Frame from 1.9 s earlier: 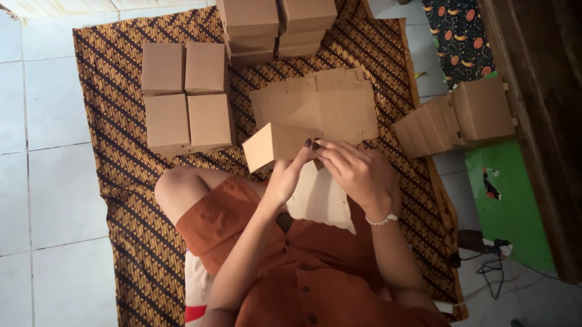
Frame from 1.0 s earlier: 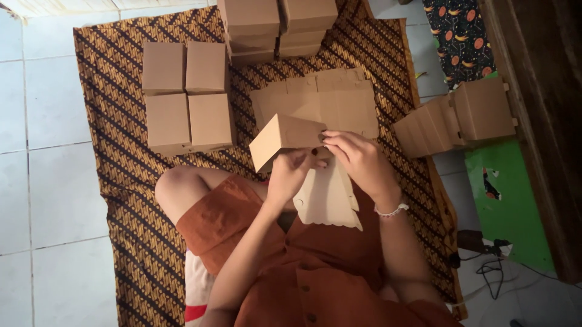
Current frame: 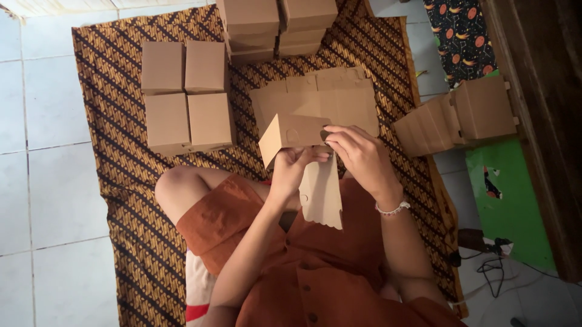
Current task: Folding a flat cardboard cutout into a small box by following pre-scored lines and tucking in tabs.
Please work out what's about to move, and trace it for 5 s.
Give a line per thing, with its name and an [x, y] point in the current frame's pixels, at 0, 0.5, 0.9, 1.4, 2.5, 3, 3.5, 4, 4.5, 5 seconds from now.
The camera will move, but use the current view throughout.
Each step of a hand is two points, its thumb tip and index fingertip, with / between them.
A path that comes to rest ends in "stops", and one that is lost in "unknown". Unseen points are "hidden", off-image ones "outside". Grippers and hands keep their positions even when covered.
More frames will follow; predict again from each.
partly folded brown cardboard box: [306, 156] [307, 156] [307, 152] [305, 147] [310, 143] [305, 139] [300, 139] [275, 134] [282, 129] [294, 132]
left hand: [313, 151]/[327, 155] [313, 148]/[325, 155] [320, 157]/[321, 145] [317, 153]/[320, 145] [322, 152]/[310, 137] [311, 136]/[307, 137] [297, 128]/[302, 139] [268, 123]/[275, 130] [290, 131]/[294, 130] [307, 134]/[303, 123]
right hand: [330, 139]/[332, 143] [327, 138]/[330, 141] [326, 133]/[328, 135] [328, 138]/[327, 139] [333, 136]/[330, 139] [341, 141]/[322, 136] [347, 146]/[320, 135] [343, 165]/[330, 153] [322, 166]/[333, 157] [333, 169]/[337, 166]

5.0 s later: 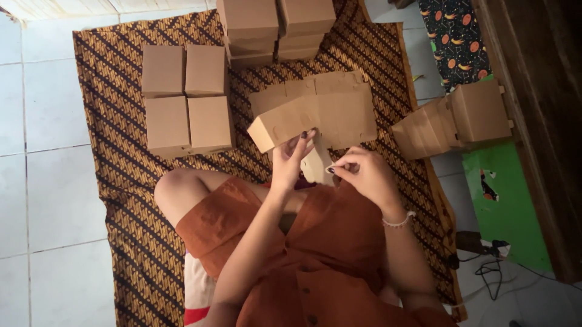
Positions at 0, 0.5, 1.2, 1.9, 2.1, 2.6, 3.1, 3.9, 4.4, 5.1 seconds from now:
partly folded brown cardboard box: [293, 134] [319, 140] [301, 159] [303, 155] [305, 153] [309, 153] [303, 149] [298, 148] [297, 145] [298, 141]
left hand: [306, 136]/[302, 126] [328, 176]/[314, 172] [327, 176]/[327, 167] [327, 160]/[328, 153] [327, 158]/[327, 151] [323, 156]/[324, 148] [322, 153]/[323, 146] [320, 151]/[321, 145] [321, 149]/[323, 145] [319, 147]/[310, 144]
right hand: [332, 171]/[336, 168] [335, 162]/[336, 160] [335, 167]/[338, 164] [336, 157]/[339, 155] [336, 155]/[341, 157] [340, 147]/[346, 156] [335, 149]/[336, 151] [332, 142]/[337, 148] [330, 145]/[335, 150] [341, 157]/[328, 154]

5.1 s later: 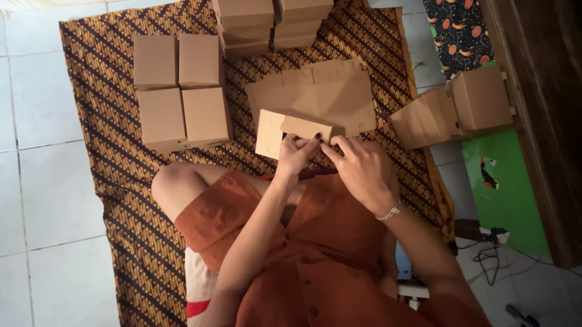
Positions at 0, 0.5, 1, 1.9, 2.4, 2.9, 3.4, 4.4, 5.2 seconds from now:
partly folded brown cardboard box: [294, 134] [295, 132] [302, 148] [309, 171] [305, 159] [305, 164] [312, 161] [324, 139] [320, 142]
left hand: [315, 140]/[306, 137] [323, 140]/[306, 125] [319, 143]/[320, 147] [324, 131]/[322, 132] [319, 129]/[320, 130] [311, 129]/[316, 123] [274, 121]/[276, 123] [305, 131]/[292, 119] [325, 137]/[325, 131]
right hand: [338, 150]/[325, 147] [330, 143]/[325, 127] [337, 127]/[333, 124] [342, 129]/[336, 131] [337, 127]/[332, 129] [331, 133]/[330, 122] [417, 143]/[388, 111] [375, 132]/[374, 135] [354, 136]/[356, 127]

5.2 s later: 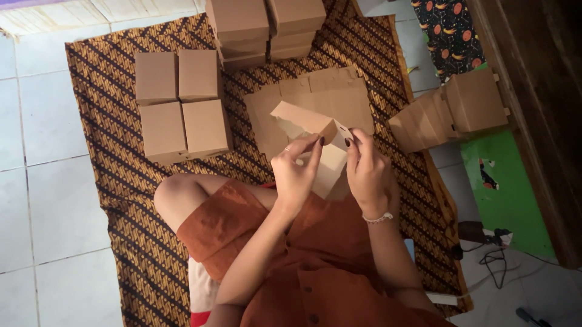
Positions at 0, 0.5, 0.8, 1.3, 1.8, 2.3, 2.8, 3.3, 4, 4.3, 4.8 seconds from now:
partly folded brown cardboard box: [316, 147] [315, 144] [311, 136] [310, 141] [310, 137] [308, 137] [308, 141] [302, 140] [305, 133] [302, 126] [302, 112]
left hand: [321, 142]/[321, 136] [321, 141]/[321, 133] [317, 141]/[318, 134] [318, 144]/[320, 134] [318, 144]/[319, 134] [318, 146]/[318, 133] [318, 146]/[319, 132] [321, 144]/[319, 132] [320, 135]/[319, 121] [317, 135]/[314, 116] [313, 132]/[307, 110]
right hand: [349, 140]/[352, 132] [350, 131]/[349, 127] [339, 136]/[340, 137] [335, 137]/[337, 136] [337, 140]/[339, 139] [337, 139]/[339, 137] [337, 138]/[339, 135] [334, 141]/[337, 137] [332, 129]/[333, 129] [324, 132]/[321, 125] [321, 147]/[312, 123]

